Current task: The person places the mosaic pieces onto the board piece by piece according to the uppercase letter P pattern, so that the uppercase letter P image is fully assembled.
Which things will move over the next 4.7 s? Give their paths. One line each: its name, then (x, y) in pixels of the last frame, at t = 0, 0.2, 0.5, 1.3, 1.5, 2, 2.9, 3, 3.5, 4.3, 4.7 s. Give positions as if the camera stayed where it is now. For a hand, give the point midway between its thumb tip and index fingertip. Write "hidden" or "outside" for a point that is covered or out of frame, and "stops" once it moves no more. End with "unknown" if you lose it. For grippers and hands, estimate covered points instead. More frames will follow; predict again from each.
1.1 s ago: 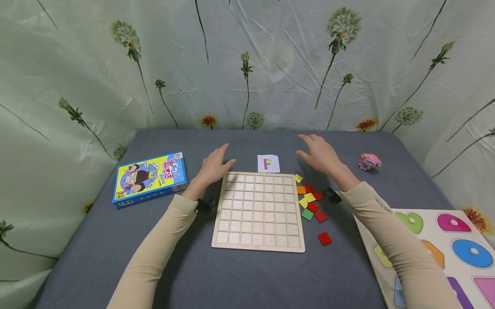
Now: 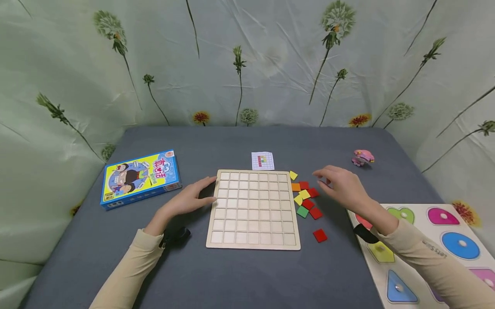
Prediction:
wooden grid board: (254, 209) (254, 209) (254, 209) (254, 209) (254, 209) (257, 209) (264, 210) stops
red square tile: (316, 213) (316, 213) (316, 213) (316, 213) (314, 215) (315, 214) (300, 198) (297, 198) (284, 193) (260, 187) (255, 185)
left hand: (214, 189) (212, 198) (212, 206) unknown
right hand: (316, 181) (317, 192) (316, 207) (316, 216) (315, 217) (316, 216) (300, 202) (297, 201) (283, 196) (259, 188) (254, 187)

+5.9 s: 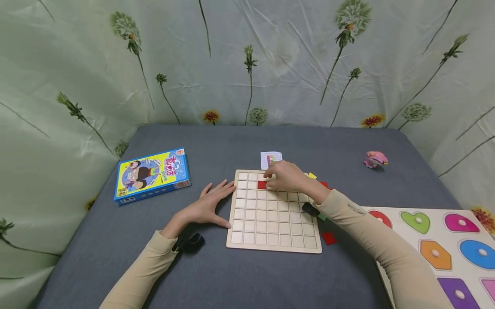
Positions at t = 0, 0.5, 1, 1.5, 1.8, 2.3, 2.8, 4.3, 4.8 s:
red square tile: (324, 185) (324, 185) (324, 185) (324, 185) (324, 185) (324, 185) (324, 186) (318, 183) (312, 185)
right hand: (263, 183) (277, 182) (291, 183) (306, 184) (313, 184) (321, 186) (323, 187) (317, 186) (310, 188)

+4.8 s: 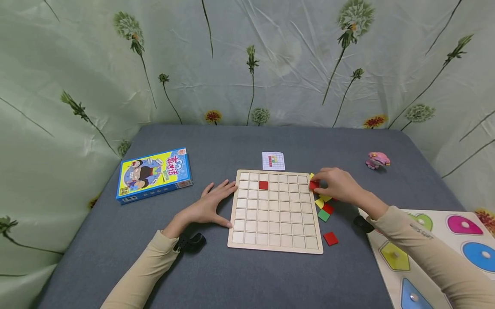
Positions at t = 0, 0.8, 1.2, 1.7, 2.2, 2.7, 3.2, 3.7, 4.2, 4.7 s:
red square tile: (313, 185) (298, 191) (288, 194) (280, 195) (270, 195) (265, 195) stops
right hand: (312, 189) (294, 194) (286, 196) (278, 197) (268, 197) (263, 197) (260, 196) (265, 193) (282, 192) (297, 191)

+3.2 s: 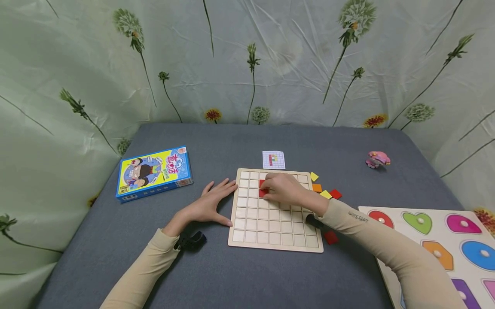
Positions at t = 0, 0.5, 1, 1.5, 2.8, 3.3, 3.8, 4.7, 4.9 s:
right hand: (260, 195) (265, 192) (282, 191) (297, 190) (329, 188) (335, 192) (336, 198) stops

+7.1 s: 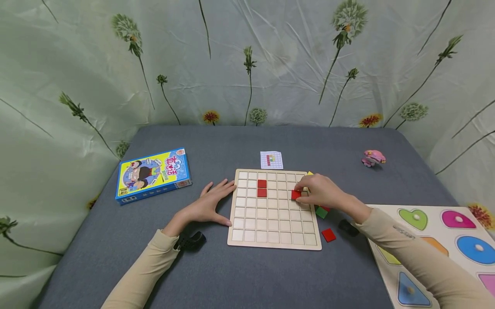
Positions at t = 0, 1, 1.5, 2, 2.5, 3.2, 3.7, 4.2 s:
red square tile: (296, 196) (279, 199) (270, 200) (265, 201) stops
right hand: (294, 199) (277, 202) (268, 203) (263, 204) (259, 205) (267, 200) (286, 197) (299, 199)

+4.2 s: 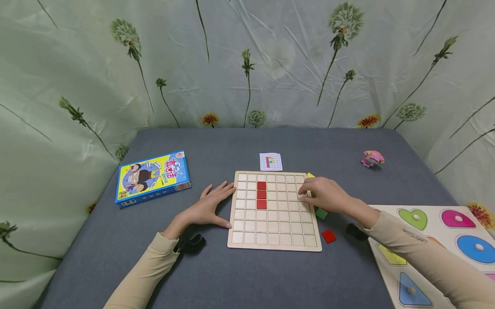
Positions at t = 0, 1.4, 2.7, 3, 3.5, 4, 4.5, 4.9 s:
red square tile: hidden (329, 209) (317, 208) (310, 209) (298, 210) (287, 211) (275, 212) (269, 213)
right hand: (299, 200) (326, 213) (314, 211) (306, 212) (295, 213) (284, 215) (273, 215) (266, 217)

